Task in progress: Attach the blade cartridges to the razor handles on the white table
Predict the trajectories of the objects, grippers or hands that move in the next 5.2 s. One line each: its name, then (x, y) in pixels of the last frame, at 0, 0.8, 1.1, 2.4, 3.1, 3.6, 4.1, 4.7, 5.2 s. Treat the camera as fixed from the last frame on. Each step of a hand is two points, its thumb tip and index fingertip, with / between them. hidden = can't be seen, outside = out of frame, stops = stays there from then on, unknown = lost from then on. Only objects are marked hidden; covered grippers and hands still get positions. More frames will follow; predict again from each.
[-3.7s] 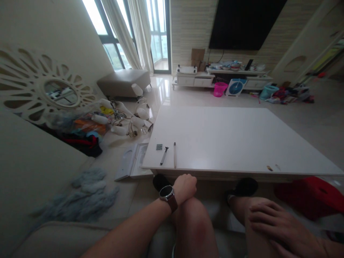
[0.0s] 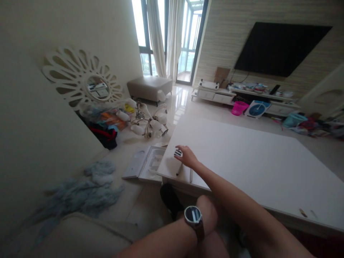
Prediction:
pack of razor blade cartridges: (178, 153) (238, 187) (228, 186) (225, 193) (224, 194) (223, 194) (223, 193) (224, 196) (223, 197)
left hand: (213, 212)/(214, 215) (225, 186)/(224, 186) (226, 186)/(219, 186) (224, 193)/(219, 190) (222, 191)/(219, 190) (220, 192)/(221, 190) (221, 192)/(220, 190) (225, 188)/(219, 191) (224, 187)/(218, 191)
right hand: (177, 157)/(176, 149) (234, 195)/(233, 180) (228, 192)/(224, 180) (222, 191)/(219, 189) (222, 190)/(220, 190) (222, 191)/(221, 191) (222, 191)/(221, 192) (221, 191)/(220, 193) (221, 192)/(218, 192)

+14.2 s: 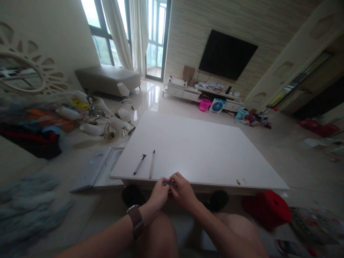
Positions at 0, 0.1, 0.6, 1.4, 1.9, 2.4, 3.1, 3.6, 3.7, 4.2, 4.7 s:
pack of razor blade cartridges: (169, 183) (169, 183) (169, 182) (170, 184) (151, 159) hidden hidden (144, 157) stops
single black blade cartridge: hidden hidden hidden (176, 173) (174, 173) (173, 174) (180, 170) (185, 166) (186, 166) (202, 155) (207, 154)
slim white handle with dark tip: (152, 164) (152, 164) (152, 164) (152, 164) (152, 164) (152, 164) (152, 164) (154, 160) (154, 161) (189, 152) (196, 155)
left hand: (172, 186)/(170, 184) (173, 186)/(171, 183) (173, 186)/(171, 183) (175, 185)/(172, 181) (153, 159)/(145, 156) unknown
right hand: (172, 184)/(169, 185) (172, 184)/(169, 185) (172, 184)/(169, 185) (177, 173)/(176, 174) (176, 175)/(173, 174) (176, 177)/(173, 177) (182, 172)/(179, 172) (187, 168)/(185, 166) (188, 167)/(186, 166) (202, 156)/(201, 157) (208, 155)/(207, 157)

